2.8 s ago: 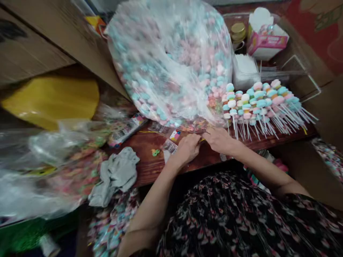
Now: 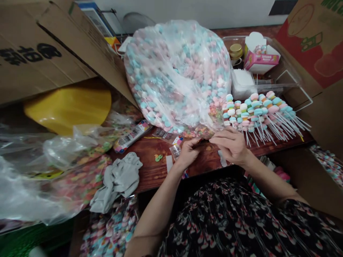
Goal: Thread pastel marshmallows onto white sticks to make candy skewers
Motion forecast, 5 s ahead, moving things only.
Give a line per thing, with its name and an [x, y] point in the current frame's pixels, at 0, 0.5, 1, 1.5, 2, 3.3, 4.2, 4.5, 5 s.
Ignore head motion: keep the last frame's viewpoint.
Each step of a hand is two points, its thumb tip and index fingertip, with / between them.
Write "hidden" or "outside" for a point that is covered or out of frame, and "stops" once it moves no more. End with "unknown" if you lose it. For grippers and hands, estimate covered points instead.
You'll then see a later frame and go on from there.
bunch of gold twist ties: [204, 141] [204, 145] [205, 141] [209, 140] [207, 143] hidden [216, 150] [210, 149] [209, 139]
small clear packet of gold ties: hidden hidden hidden hidden hidden [181, 141] [144, 139] stops
left hand: [207, 148]/[207, 144] [209, 150]/[205, 154] [212, 149]/[212, 144] [213, 148]/[211, 151] [214, 150]/[215, 148] [189, 145]/[188, 139] [135, 141]/[116, 137] [127, 146]/[123, 142] [206, 145]/[213, 147]
right hand: [215, 144]/[206, 143] [210, 143]/[208, 148] [212, 138]/[209, 140] [205, 147]/[202, 144] [206, 135]/[202, 139] unknown

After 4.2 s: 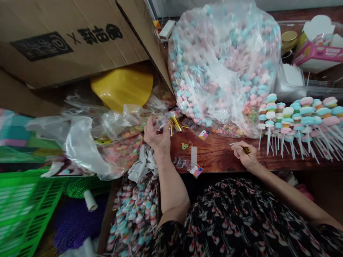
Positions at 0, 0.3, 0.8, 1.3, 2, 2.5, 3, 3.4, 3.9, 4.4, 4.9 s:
bunch of gold twist ties: [246, 150] [240, 148] [247, 139] [236, 140] [232, 148] [239, 146] [237, 145] [236, 148] [243, 147] [250, 145] [250, 145]
clear wrapper with colorful label: [188, 167] [188, 167] [188, 167] [188, 167] [188, 167] [188, 167] [188, 167] [188, 167] [186, 145] [196, 152] [179, 149]
left hand: [169, 124]/[155, 117] [165, 127]/[162, 123] [243, 143]/[247, 147] [240, 147]/[239, 152] [235, 142]/[234, 142] [242, 148]/[243, 144] [232, 141]/[237, 140] [217, 148]/[223, 150] [185, 151]/[179, 143] [189, 156]/[188, 158] [176, 155]/[178, 153]
right hand: [236, 148]/[232, 149] [233, 145]/[229, 149] [242, 134]/[226, 143] [225, 138]/[216, 140] [223, 155]/[216, 137] [237, 144]/[230, 137] [246, 145]/[241, 143] [239, 148]/[235, 146] [237, 151]/[233, 152] [218, 158]/[215, 153] [218, 156]/[215, 155]

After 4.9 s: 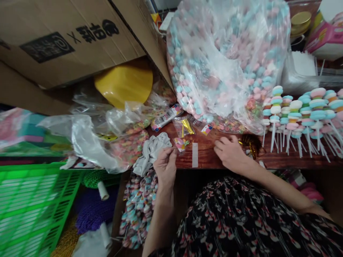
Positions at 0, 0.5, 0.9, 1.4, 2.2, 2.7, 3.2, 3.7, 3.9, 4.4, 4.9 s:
clear wrapper with colorful label: [179, 146] [224, 139] [219, 133] [216, 146] [211, 145] [218, 149] [224, 151] [230, 160] [230, 156] [229, 155] [228, 153]
pastel marshmallow skewer: hidden hidden hidden [283, 106] [248, 147] [236, 150] [240, 148] [241, 153] [242, 151] [241, 150] [237, 151]
left hand: [176, 151]/[178, 149] [223, 143]/[226, 137] [217, 139]/[221, 136] [214, 148]/[216, 145] [215, 147]/[216, 147] [217, 150]/[222, 145] [237, 161]/[229, 155] [246, 175]/[236, 164] [244, 171]/[235, 163] [246, 167]/[237, 157] [246, 165]/[236, 155]
right hand: [218, 152]/[215, 151] [232, 143]/[227, 144] [264, 138]/[253, 133] [286, 117]/[278, 115] [271, 153]/[265, 152] [259, 150]/[253, 151] [260, 149]/[254, 150] [258, 145]/[253, 148] [259, 140]/[254, 145] [253, 141]/[251, 145] [249, 147]/[247, 150]

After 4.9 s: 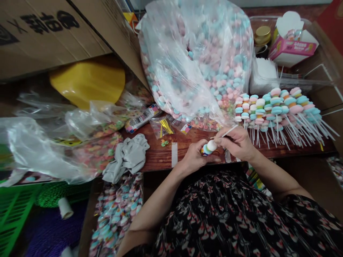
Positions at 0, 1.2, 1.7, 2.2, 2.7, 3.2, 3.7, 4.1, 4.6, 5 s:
left hand: [219, 160]/[211, 152] [211, 154]/[203, 153] [218, 167]/[213, 158] [219, 158]/[210, 152] [210, 153]/[205, 152] [205, 152]/[204, 151] [213, 154]/[208, 154] [213, 167]/[213, 152] [222, 154]/[214, 151] [221, 154]/[213, 153]
right hand: [216, 141]/[215, 144] [225, 144]/[222, 146] [219, 145]/[217, 148] [222, 139]/[222, 143] [225, 147]/[222, 149] [226, 155]/[223, 157] [220, 154]/[216, 157] [223, 151]/[221, 152] [224, 144]/[221, 146] [216, 145]/[214, 148]

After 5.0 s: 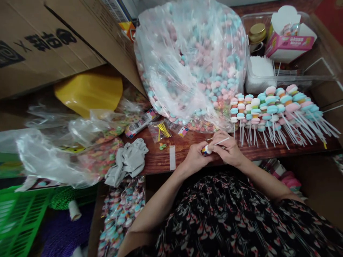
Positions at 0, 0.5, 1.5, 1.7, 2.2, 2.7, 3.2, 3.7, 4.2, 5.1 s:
clear wrapper with colorful label: [205, 151] [202, 149] [193, 148] [197, 147] [190, 165] [190, 150] [183, 159] [187, 156] [186, 157] [197, 151]
pastel marshmallow skewer: [207, 149] [203, 146] [192, 146] [197, 145] [191, 162] [191, 149] [184, 157] [188, 154] [186, 156] [198, 149]
left hand: [216, 156]/[209, 155] [218, 155]/[213, 153] [194, 135]/[195, 139] [192, 146]/[195, 136] [195, 153]/[197, 155] [195, 152]/[197, 154] [188, 152]/[189, 152] [191, 150]/[193, 152] [191, 149]/[192, 153] [196, 153]/[195, 160]
right hand: [210, 148]/[208, 151] [208, 144]/[206, 149] [190, 153]/[191, 148] [194, 145]/[194, 148] [196, 143]/[191, 145] [199, 142]/[200, 145] [213, 150]/[214, 150] [197, 148]/[193, 148] [195, 149]/[187, 141] [196, 154]/[199, 157]

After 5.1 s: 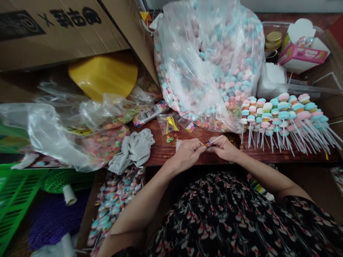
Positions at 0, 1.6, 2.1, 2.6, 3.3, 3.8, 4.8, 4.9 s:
clear wrapper with colorful label: [207, 146] [185, 191] [162, 173] [174, 190] [161, 196] [153, 199] hidden hidden
pastel marshmallow skewer: [208, 145] [184, 187] [163, 175] [173, 188] [162, 193] [154, 197] hidden hidden
single gold twist tie: [204, 145] [178, 169] [163, 177] [164, 178] [165, 178] [162, 185] hidden hidden
left hand: [207, 148]/[205, 155] [172, 182]/[181, 162] [166, 178]/[161, 174] [150, 218]/[158, 176] [165, 182]/[165, 173] [156, 190]/[158, 186] [179, 139]/[178, 140] [177, 139]/[177, 141]

